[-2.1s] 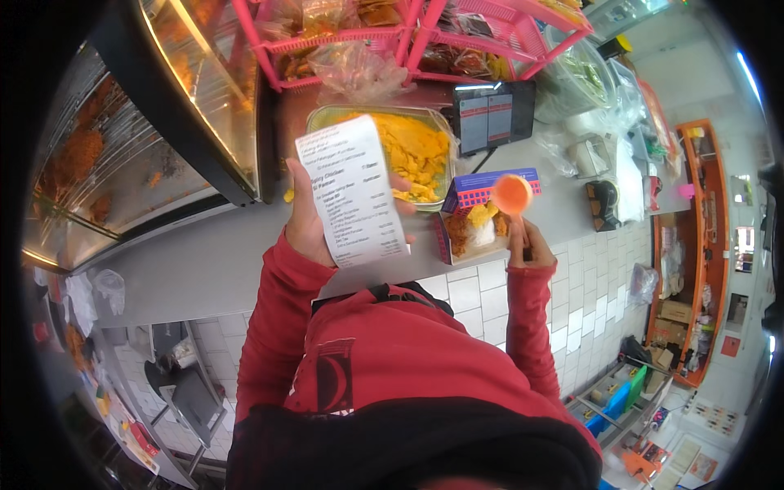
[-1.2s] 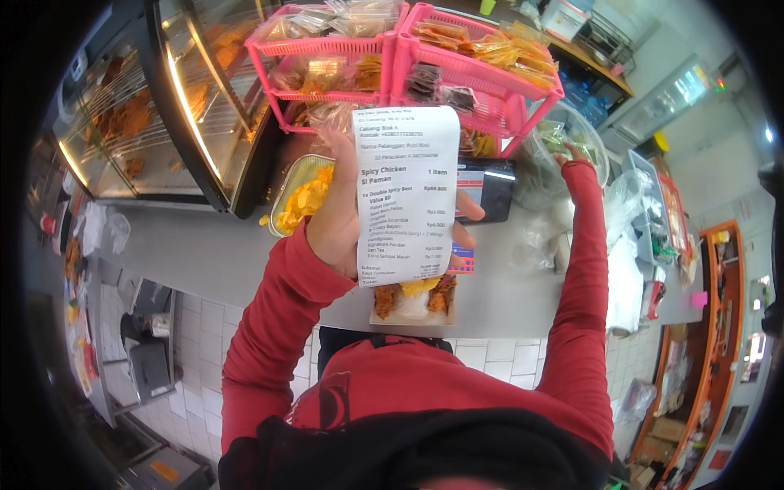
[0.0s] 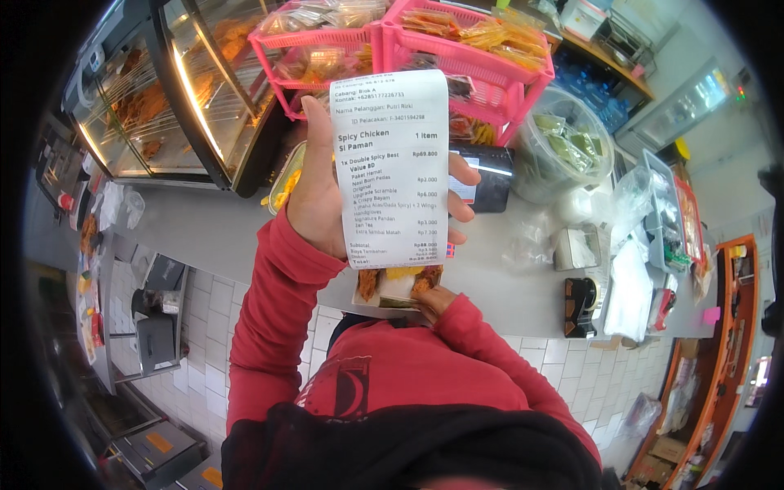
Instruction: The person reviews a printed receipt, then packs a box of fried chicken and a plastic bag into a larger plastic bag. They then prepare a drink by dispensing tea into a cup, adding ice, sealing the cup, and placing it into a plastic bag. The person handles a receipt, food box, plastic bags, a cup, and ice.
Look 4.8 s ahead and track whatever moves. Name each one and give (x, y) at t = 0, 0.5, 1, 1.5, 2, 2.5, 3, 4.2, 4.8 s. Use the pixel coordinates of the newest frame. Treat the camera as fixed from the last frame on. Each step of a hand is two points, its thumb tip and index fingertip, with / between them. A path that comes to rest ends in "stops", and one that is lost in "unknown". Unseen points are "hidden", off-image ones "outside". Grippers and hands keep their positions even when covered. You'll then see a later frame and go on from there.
printed receipt: (391, 169) (395, 187) (403, 194) (421, 194) (411, 192) (409, 191) (474, 234) (249, 244) (233, 180)
left hand: (291, 98)/(446, 108) (295, 109)/(454, 130) (311, 113)/(462, 130) (321, 109)/(481, 137) (322, 109)/(467, 129) (320, 112)/(463, 130) (418, 150)/(522, 202) (223, 233)/(259, 223) (190, 168)/(260, 151)
right hand: (419, 305)/(412, 299) (417, 308)/(411, 303) (409, 310)/(403, 302) (410, 310)/(410, 304) (437, 293)/(444, 287) (439, 292)/(439, 291) (548, 262)/(552, 247) (343, 101)/(353, 97) (340, 69)/(344, 63)

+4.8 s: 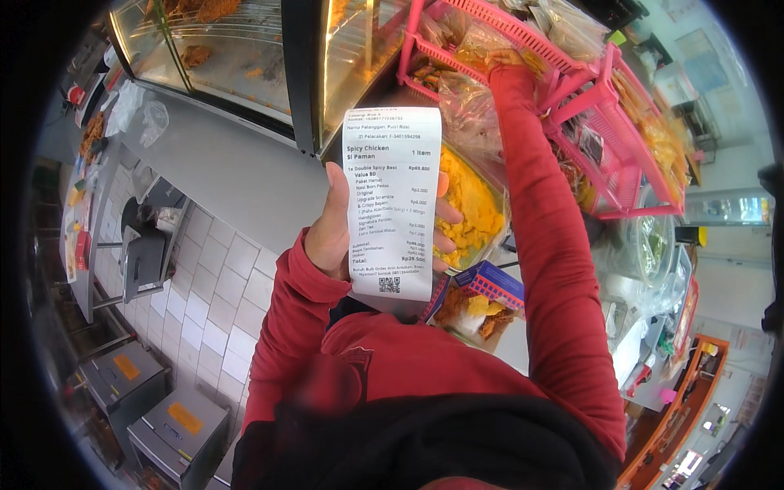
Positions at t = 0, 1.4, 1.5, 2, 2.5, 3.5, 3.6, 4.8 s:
printed receipt: (392, 203) (464, 299) (467, 304) (479, 317) (477, 299) (336, 221) (334, 216) (354, 229)
clear seasoning sachet: hidden (517, 347) (504, 342) (477, 340) (489, 341) hidden hidden hidden
left hand: (316, 156)/(434, 168) (448, 296)/(511, 288) (453, 304)/(516, 297) (457, 320)/(532, 310) (453, 297)/(525, 289) (245, 208)/(366, 176) (242, 199)/(361, 171) (269, 201)/(387, 190)
right hand: (483, 55)/(490, 51) (521, 351)/(522, 344) (506, 346)/(506, 340) (481, 341)/(478, 341) (496, 337)/(491, 335) (461, 87)/(457, 80) (460, 86)/(457, 79) (486, 102)/(481, 93)

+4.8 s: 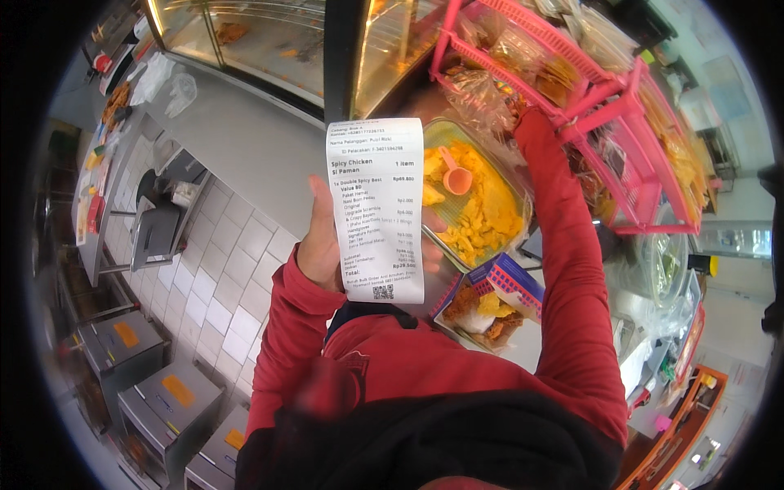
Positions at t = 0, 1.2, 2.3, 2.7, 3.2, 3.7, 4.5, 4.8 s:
printed receipt: (377, 211) (515, 338) (576, 338) stops
printed fried chicken box: (490, 306) (490, 306) (490, 306) (490, 306) (490, 306) (490, 306) (490, 306) (481, 283)
green and red sauce sachet: hidden (507, 326) (480, 321) stops
left hand: (297, 170)/(416, 174) (512, 360)/(520, 342) (475, 391)/(504, 360) stops
right hand: (514, 106)/(510, 97) (530, 367)/(546, 341) (550, 270)/(558, 259) (548, 341)/(551, 335) (542, 339)/(546, 332) (537, 343)/(540, 336) (527, 338)/(555, 324) (528, 305)/(551, 282)

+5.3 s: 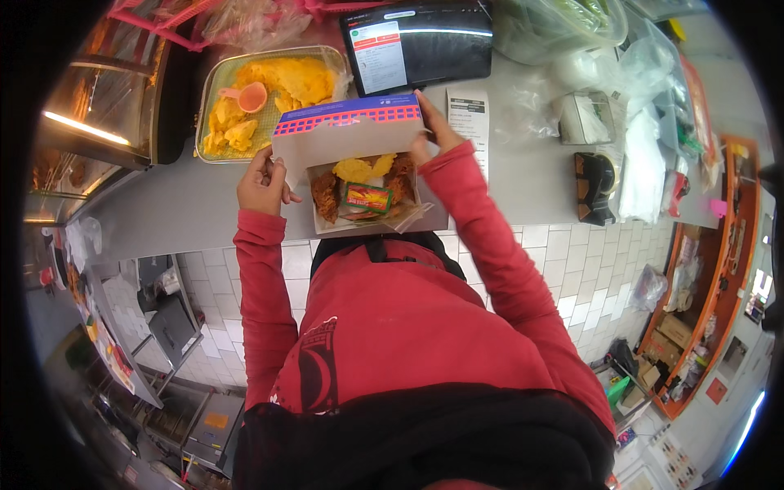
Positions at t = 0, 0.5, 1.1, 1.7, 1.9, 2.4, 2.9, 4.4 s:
printed fried chicken box: (355, 162) (363, 168) (359, 218) (366, 215) (369, 217) (364, 220) (371, 218) (373, 218)
left hand: (280, 160)/(280, 147) (272, 186)/(285, 169) (291, 248)/(306, 233) (309, 249)/(313, 231) (316, 255)/(315, 235) (313, 262)/(313, 240) (321, 259)/(319, 234) (323, 249)/(323, 234)
right hand: (412, 136)/(420, 94) (444, 157)/(443, 134) (416, 219)/(418, 206) (419, 228)/(430, 200) (425, 234)/(434, 203) (421, 233)/(424, 204) (428, 232)/(429, 196) (431, 222)/(430, 184)

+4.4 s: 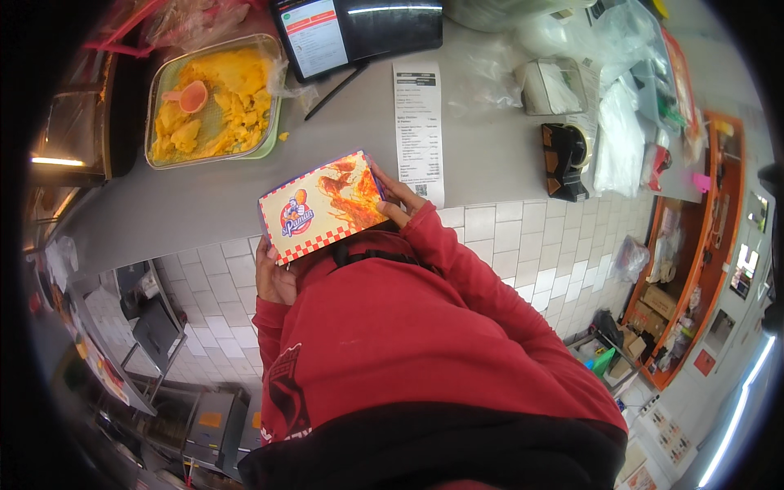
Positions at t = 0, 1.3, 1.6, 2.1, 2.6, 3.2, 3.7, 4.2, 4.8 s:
printed fried chicken box: (323, 207) (330, 191) (318, 176) (295, 166) (343, 160) (357, 212) (322, 174) (338, 175) (338, 175)
clear plastic carrier bag: hidden hidden hidden hidden hidden hidden (625, 148) (599, 117) (682, 152)
left hand: (272, 245)/(275, 228) (284, 224)/(284, 199) (255, 209)/(259, 181) (228, 198)/(247, 179) (276, 186)/(308, 172) (295, 209)/(342, 225) (278, 184)/(283, 177) (291, 215)/(255, 222) (518, 167)/(522, 142)
right hand: (382, 207)/(378, 167) (361, 218)/(382, 147) (538, 172)/(559, 159) (577, 205)/(575, 207) (535, 199)/(524, 203) (372, 240)/(388, 225) (621, 135)/(624, 128) (602, 129)/(604, 131) (690, 163)/(691, 154)

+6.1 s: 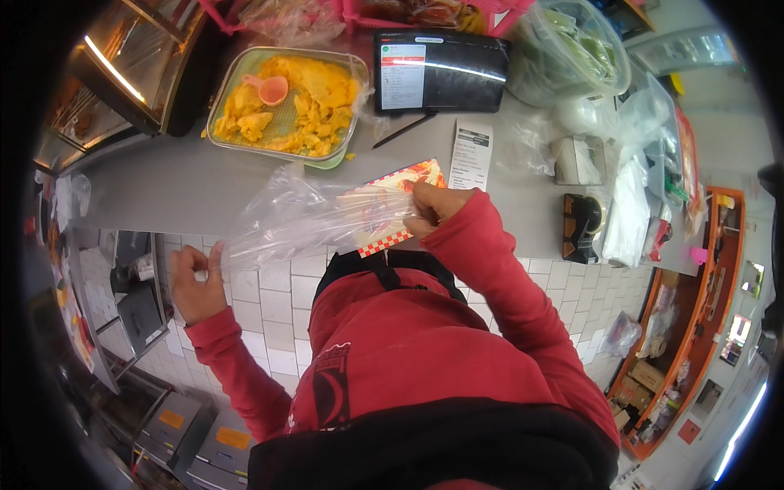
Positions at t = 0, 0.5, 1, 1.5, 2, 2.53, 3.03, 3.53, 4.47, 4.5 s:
printed fried chicken box: (394, 206) (388, 207) (443, 153) (320, 277) (367, 218) (351, 205) stops
clear plastic carrier bag: (306, 220) (278, 233) (316, 296) (287, 283) (354, 252) (316, 240) (469, 233) (360, 203) (358, 212) (364, 213)
left hand: (215, 245)/(203, 252) (227, 241)/(217, 232) (234, 259)/(252, 261) (204, 303)/(220, 285) (278, 335)/(292, 304) (171, 299)/(186, 223) (221, 423)/(206, 207) (213, 244)/(197, 205) (235, 271)/(211, 238) (236, 275)/(213, 241)
right hand: (414, 214)/(429, 211) (406, 245)/(357, 180) (398, 274)/(412, 153) (355, 300)/(327, 233) (360, 237)/(328, 208) (366, 183)/(372, 177) (557, 153)/(562, 133) (634, 194)/(633, 190) (620, 169)/(623, 165) (622, 168)/(624, 165)

